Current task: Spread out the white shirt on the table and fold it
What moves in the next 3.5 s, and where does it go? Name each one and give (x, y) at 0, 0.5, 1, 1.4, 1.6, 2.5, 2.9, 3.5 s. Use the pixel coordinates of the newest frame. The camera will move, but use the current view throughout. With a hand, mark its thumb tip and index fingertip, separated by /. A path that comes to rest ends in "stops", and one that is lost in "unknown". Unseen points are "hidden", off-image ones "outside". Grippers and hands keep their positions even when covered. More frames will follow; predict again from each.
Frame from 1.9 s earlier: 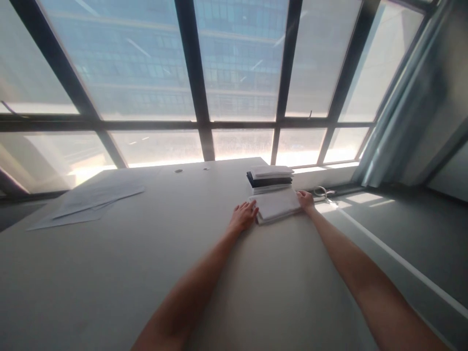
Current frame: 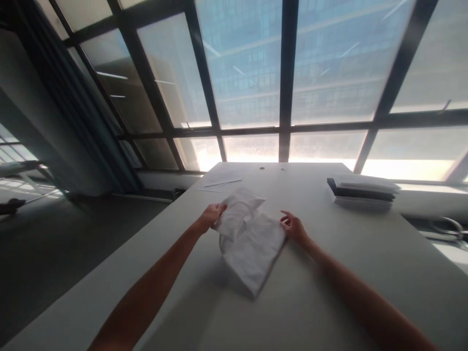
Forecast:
white trousers: (249, 239) (240, 241) (170, 238) (165, 245) (164, 243) (175, 228) stops
left hand: (229, 207)/(227, 213) (212, 232)/(212, 227) unknown
right hand: (281, 223)/(279, 212) (229, 280)/(227, 267) (236, 207)/(236, 214) (239, 226)/(238, 218) (238, 229)/(236, 224) (237, 231)/(232, 228) (278, 208)/(275, 200) (359, 194)/(357, 181)

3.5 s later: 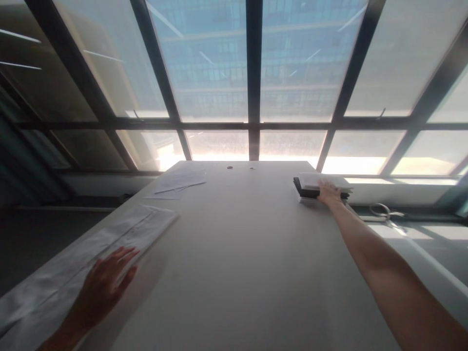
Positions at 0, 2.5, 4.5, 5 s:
white trousers: (322, 181) outside outside outside
black trousers: (313, 193) (313, 193) hidden (119, 250)
left hand: (135, 269)/(143, 255) outside unknown
right hand: (321, 194)/(320, 182) (167, 216)/(165, 212) unknown

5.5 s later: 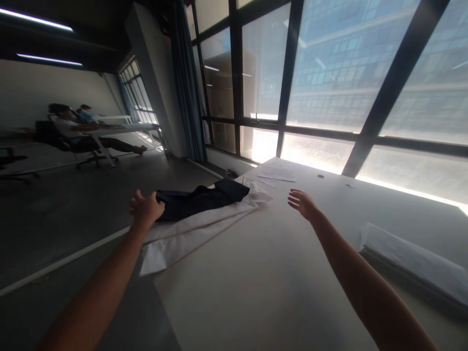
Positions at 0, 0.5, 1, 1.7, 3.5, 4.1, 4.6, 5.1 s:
black trousers: (199, 200) (196, 205) (258, 178) stops
white trousers: (413, 261) (413, 261) (413, 256) (371, 218) (202, 188) (194, 215) stops
white shirt: hidden (404, 276) (404, 276) (404, 276) (404, 276) (389, 266) (351, 255) (323, 251)
left hand: (162, 199)/(157, 193) (246, 191)/(243, 185) (284, 212)/(290, 208) (335, 238)/(329, 229) (160, 211)/(147, 203) (233, 217)/(237, 214) (304, 248)/(306, 243) (288, 239)/(294, 229)
right hand: (292, 193)/(291, 191) (319, 220)/(316, 221) (394, 258)/(397, 245) (400, 207)/(390, 216) (273, 179)/(271, 178) (343, 252)/(345, 235) (361, 246)/(360, 262) (361, 244)/(355, 246)

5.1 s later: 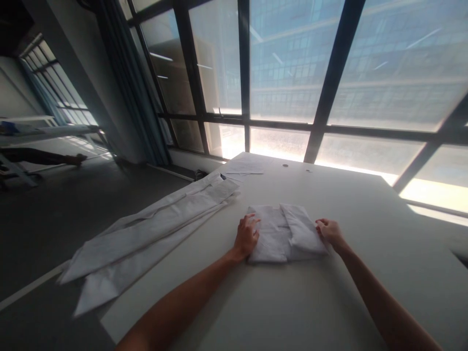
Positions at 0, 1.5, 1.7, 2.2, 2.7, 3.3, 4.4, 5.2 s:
white shirt: (285, 234) (201, 195) (211, 206) (207, 203) (207, 203) (207, 203) (201, 205) (245, 227)
left hand: (257, 230)/(262, 219) (150, 180)/(151, 175) (194, 203)/(199, 192) (298, 244)/(301, 235) (295, 242)/(301, 234) (297, 242)/(303, 235) (238, 213)/(237, 204) (302, 239)/(308, 231)
right hand: (317, 220)/(314, 223) (266, 211)/(263, 205) (291, 220)/(287, 212) (340, 244)/(341, 235) (345, 245)/(345, 236) stops

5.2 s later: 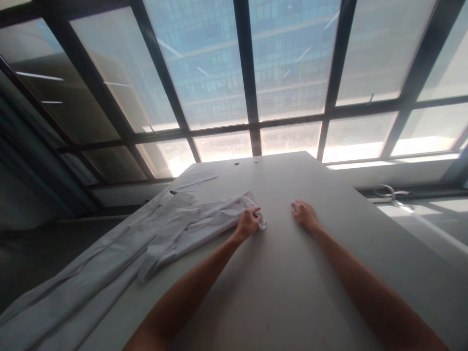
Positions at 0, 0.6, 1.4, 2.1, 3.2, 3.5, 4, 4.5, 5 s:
white shirt: (201, 226) (238, 217) (261, 225) (251, 230) (277, 217) (277, 215) (282, 212) (272, 217) (275, 219)
left hand: (260, 217)/(263, 209) (259, 212)/(268, 207) (243, 218)/(237, 216) (219, 218)/(218, 231) (252, 211)/(254, 212) (271, 206)/(265, 199) (286, 227)/(287, 216) (254, 208)/(258, 205) (259, 213)/(262, 206)
right hand: (293, 209)/(292, 204) (303, 195)/(296, 194) (294, 208)/(289, 210) (276, 214)/(271, 209) (264, 226)/(273, 228) (282, 201)/(278, 201) (302, 211)/(303, 209) (277, 226)/(284, 227) (305, 203)/(303, 196)

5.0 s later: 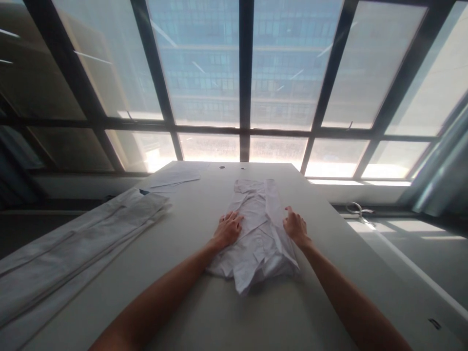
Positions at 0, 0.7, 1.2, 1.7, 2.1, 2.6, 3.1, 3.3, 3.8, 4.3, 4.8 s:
white shirt: (256, 234) (258, 231) (263, 231) (259, 237) (267, 241) (262, 238) (256, 237) (257, 239) (258, 251) (255, 253) (252, 256)
left hand: (239, 225)/(244, 217) (240, 224)/(245, 217) (240, 224)/(244, 217) (240, 226)/(244, 218) (240, 227)/(244, 218) (229, 221)/(238, 215) (216, 217)/(220, 209) (215, 222)/(222, 216) (230, 208)/(232, 208) (245, 193)/(248, 187) (230, 199)/(224, 192)

